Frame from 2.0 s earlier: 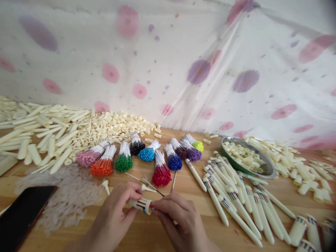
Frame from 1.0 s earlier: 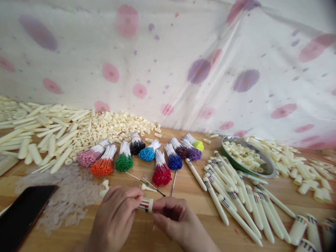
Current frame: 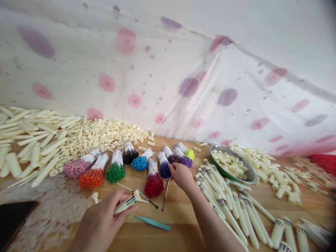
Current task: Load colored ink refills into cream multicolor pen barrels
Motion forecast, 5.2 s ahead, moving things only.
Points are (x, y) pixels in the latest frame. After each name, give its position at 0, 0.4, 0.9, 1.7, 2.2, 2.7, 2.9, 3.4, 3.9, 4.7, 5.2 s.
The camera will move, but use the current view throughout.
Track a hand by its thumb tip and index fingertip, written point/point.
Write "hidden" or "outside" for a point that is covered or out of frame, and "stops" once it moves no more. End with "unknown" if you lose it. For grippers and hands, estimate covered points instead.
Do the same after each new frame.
cream multicolor pen barrel: (128, 203) (127, 203) (132, 208) (133, 215) (135, 217) (133, 214) (133, 215) (134, 216) (134, 214) (136, 214) (138, 216)
blue ink refill: hidden (169, 167) (163, 206) (157, 219) (160, 218) (146, 216) (145, 216) (146, 218) hidden hidden hidden
left hand: (133, 205)/(126, 202) (131, 203)/(126, 202) (135, 207)/(130, 205) (124, 211)/(129, 214) (122, 214)/(129, 215) (122, 212)/(129, 211) (122, 212)/(128, 212) (125, 214)/(129, 214) (124, 209)/(132, 214) (125, 211)/(133, 217) (126, 211)/(134, 218)
right hand: (168, 165)/(169, 169) (170, 166)/(172, 176) (181, 211)/(198, 222) (170, 219)/(182, 226) (161, 214)/(176, 228) (162, 207)/(159, 220) (158, 222)/(153, 219) (154, 217)/(147, 217) (146, 219)/(139, 222) (142, 224)/(139, 224) (145, 226)/(145, 222)

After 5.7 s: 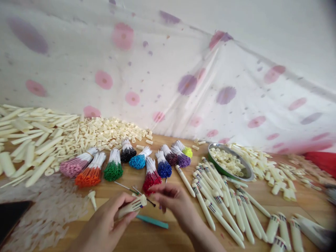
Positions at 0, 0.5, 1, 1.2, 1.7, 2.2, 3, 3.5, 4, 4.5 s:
cream multicolor pen barrel: (133, 206) (128, 201) (128, 202) (128, 202) (129, 201) (128, 202) (129, 203) (129, 204) (128, 203) (129, 200)
dark brown ink refill: hidden hidden hidden hidden hidden hidden hidden hidden (174, 161) (159, 198)
left hand: (134, 210)/(137, 207) (130, 205)/(132, 201) (130, 205)/(132, 202) (130, 206)/(132, 202) (129, 207)/(131, 202) (129, 206)/(132, 201) (128, 206)/(132, 201) (130, 206)/(132, 202) (128, 204)/(130, 200) (126, 202)/(131, 194)
right hand: (152, 191)/(150, 191) (171, 153)/(172, 150) (173, 155)/(175, 153) (174, 155)/(176, 152) (166, 152)/(167, 148) (170, 151)/(171, 148) (169, 160)/(170, 158) (170, 159)/(171, 155) (186, 167)/(187, 179) (175, 192)/(188, 203)

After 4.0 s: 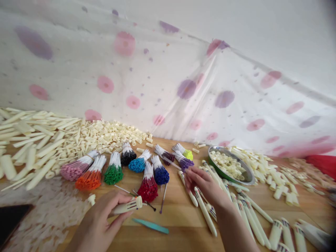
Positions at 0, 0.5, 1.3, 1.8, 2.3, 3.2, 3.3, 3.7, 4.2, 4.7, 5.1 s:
cream multicolor pen barrel: (129, 206) (130, 204) (134, 209) (138, 213) (137, 214) (137, 215) (137, 215) (136, 212) stops
dark brown ink refill: (174, 165) (159, 202) (153, 207) (157, 208) (158, 212) (154, 213) (153, 213) (151, 210) (148, 210) hidden hidden
left hand: (128, 208)/(130, 204) (126, 205)/(132, 197) (130, 213)/(137, 201) (133, 216)/(144, 203) (134, 217)/(141, 204) (134, 219)/(143, 205) (135, 218)/(143, 204) (132, 218)/(140, 204) (137, 214)/(142, 203) (133, 218)/(140, 206) (133, 216)/(141, 204)
right hand: (186, 170)/(188, 182) (175, 196)/(188, 207) (166, 201)/(177, 212) (167, 202)/(180, 214) (165, 207)/(179, 219) (169, 215)/(158, 209) (167, 215)/(155, 210) (159, 210)/(151, 207) (154, 211)/(149, 208) (152, 212)/(148, 210) (149, 216)/(144, 212)

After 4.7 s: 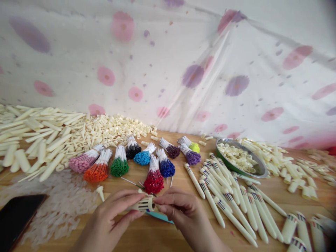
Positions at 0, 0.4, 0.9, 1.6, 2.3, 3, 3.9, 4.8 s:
cream multicolor pen barrel: (142, 204) (142, 204) (135, 197) (136, 204) (139, 211) (139, 212) (140, 220) (141, 212)
teal tweezers: (160, 216) (160, 216) (150, 213) (164, 208) (158, 207) (158, 210) (160, 212) (163, 212)
left hand: (139, 210)/(145, 198) (138, 209)/(146, 197) (132, 201)/(141, 189) (135, 209)/(142, 202) (136, 212)/(144, 210) (137, 215)/(145, 209) (137, 220)/(148, 223) (135, 216)/(146, 204)
right hand: (158, 206)/(153, 203) (155, 209)/(149, 205) (157, 215)/(158, 204) (169, 207)/(161, 201) (169, 206)/(157, 204) (167, 208)/(159, 212) (170, 213)/(160, 212) (170, 208)/(166, 220)

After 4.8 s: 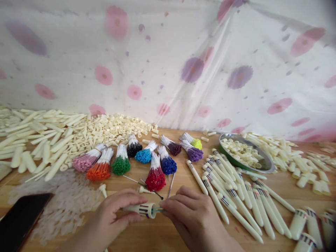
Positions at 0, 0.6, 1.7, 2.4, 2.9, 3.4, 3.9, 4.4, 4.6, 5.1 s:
cream multicolor pen barrel: (142, 209) (135, 199) (134, 200) (135, 199) (135, 198) (138, 202) (139, 205) (140, 206) stops
teal tweezers: (160, 210) (167, 202) (170, 220) stops
purple ink refill: hidden hidden hidden (184, 153) (168, 194) (165, 203) (163, 205) (161, 211) (161, 214) hidden
left hand: (136, 213)/(146, 201) (135, 202)/(137, 197) (138, 204)/(140, 197) (137, 203)/(140, 197) (133, 199)/(138, 194) (136, 201)/(142, 197) (135, 206)/(140, 202) (135, 207)/(142, 202) (136, 210)/(143, 206) (137, 212)/(141, 205)
right hand: (170, 205)/(166, 217) (171, 204)/(168, 203) (185, 156)/(184, 155) (190, 156)/(187, 159) (185, 192)/(198, 202) (177, 199)/(190, 208) (174, 199)/(186, 209) (171, 206)/(183, 223) (165, 207)/(177, 220) (164, 202)/(166, 212)

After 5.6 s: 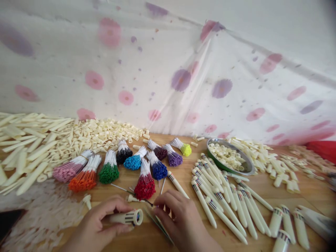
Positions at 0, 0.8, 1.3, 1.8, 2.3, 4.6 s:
teal tweezers: (162, 228) (156, 212) (151, 213) (150, 216) (149, 217) (152, 223)
left hand: (126, 224)/(130, 213) (126, 217)/(135, 206) (126, 224)/(136, 213) stops
right hand: (153, 209)/(153, 210) (158, 212)/(154, 210) (157, 212)/(152, 213) (158, 212)/(152, 215) (159, 213)/(152, 219) (184, 159)/(187, 157)

